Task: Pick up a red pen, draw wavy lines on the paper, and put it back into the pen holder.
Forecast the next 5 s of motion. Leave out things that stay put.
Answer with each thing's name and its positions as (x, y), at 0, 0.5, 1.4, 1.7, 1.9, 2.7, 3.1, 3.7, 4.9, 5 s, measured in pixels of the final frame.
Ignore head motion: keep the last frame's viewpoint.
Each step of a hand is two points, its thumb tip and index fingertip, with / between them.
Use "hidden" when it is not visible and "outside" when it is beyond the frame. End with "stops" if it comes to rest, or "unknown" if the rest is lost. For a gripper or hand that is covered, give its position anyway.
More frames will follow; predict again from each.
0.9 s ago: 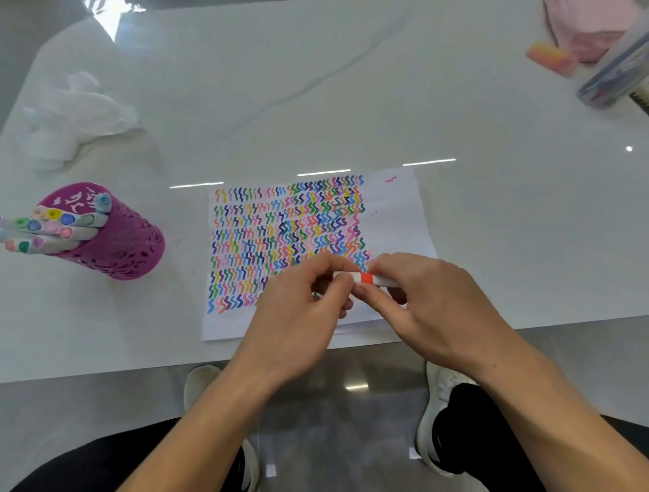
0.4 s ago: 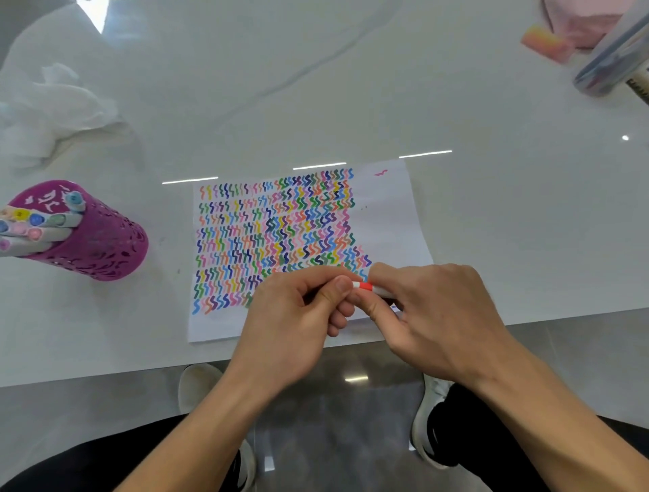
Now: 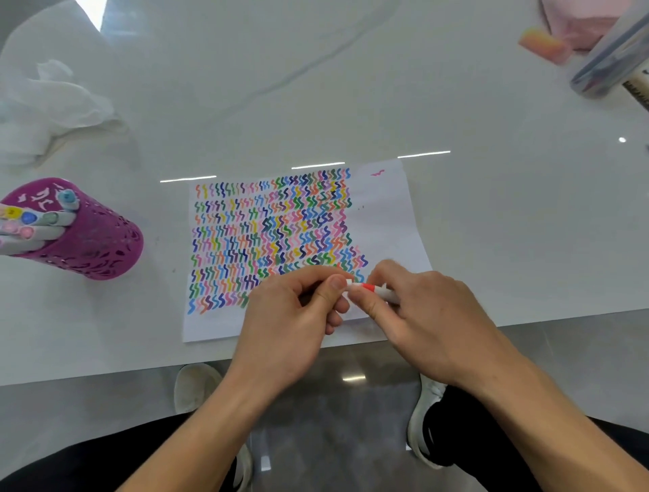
white marker pen with red band: (387, 294) (393, 271) (423, 269) (419, 285) (417, 285) (416, 289) (416, 293) (411, 239) (378, 242) (376, 243)
white pen cap with red end: (347, 284) (336, 288) (347, 300) (352, 300) (353, 299) (352, 298) (351, 298) (323, 273) (312, 259) (309, 260)
left hand: (335, 277)/(353, 282) (347, 287)/(356, 279) (355, 295)/(363, 283) (355, 296)/(363, 283) (355, 295)/(364, 282) (354, 293)/(361, 280) (354, 293)/(361, 282) (330, 273)/(328, 262) (308, 260)/(322, 252) (308, 261)/(320, 250)
right hand: (351, 286)/(377, 296) (412, 263)/(385, 247) (381, 267)/(383, 271) (377, 271)/(396, 279) (374, 272)/(391, 279) (371, 279)/(394, 285) (369, 285)/(396, 290) (374, 227)/(362, 223) (349, 237)/(336, 247) (348, 240)/(334, 248)

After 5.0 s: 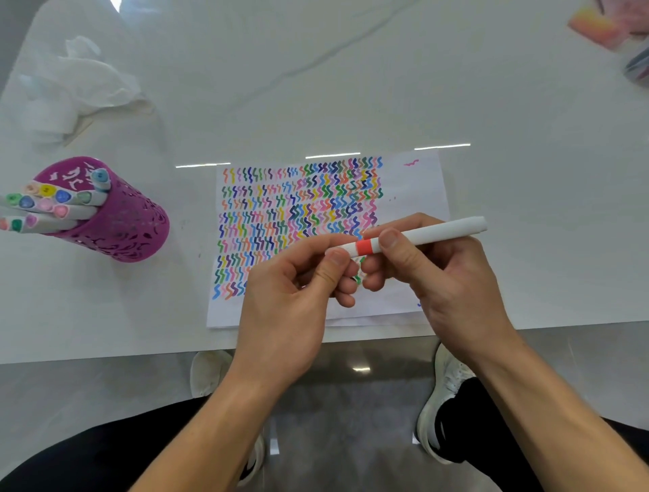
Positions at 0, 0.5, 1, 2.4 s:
white marker pen with red band: (418, 235) (412, 241) (314, 202) (76, 180)
white pen cap with red end: (345, 251) (336, 254) (269, 220) (79, 166)
left hand: (344, 252)/(356, 241) (348, 255)/(358, 242) (295, 223)/(285, 207) (73, 162)/(83, 147)
right hand: (388, 231)/(370, 239) (380, 240)/(361, 243) (359, 234)/(353, 220) (336, 243)/(334, 219)

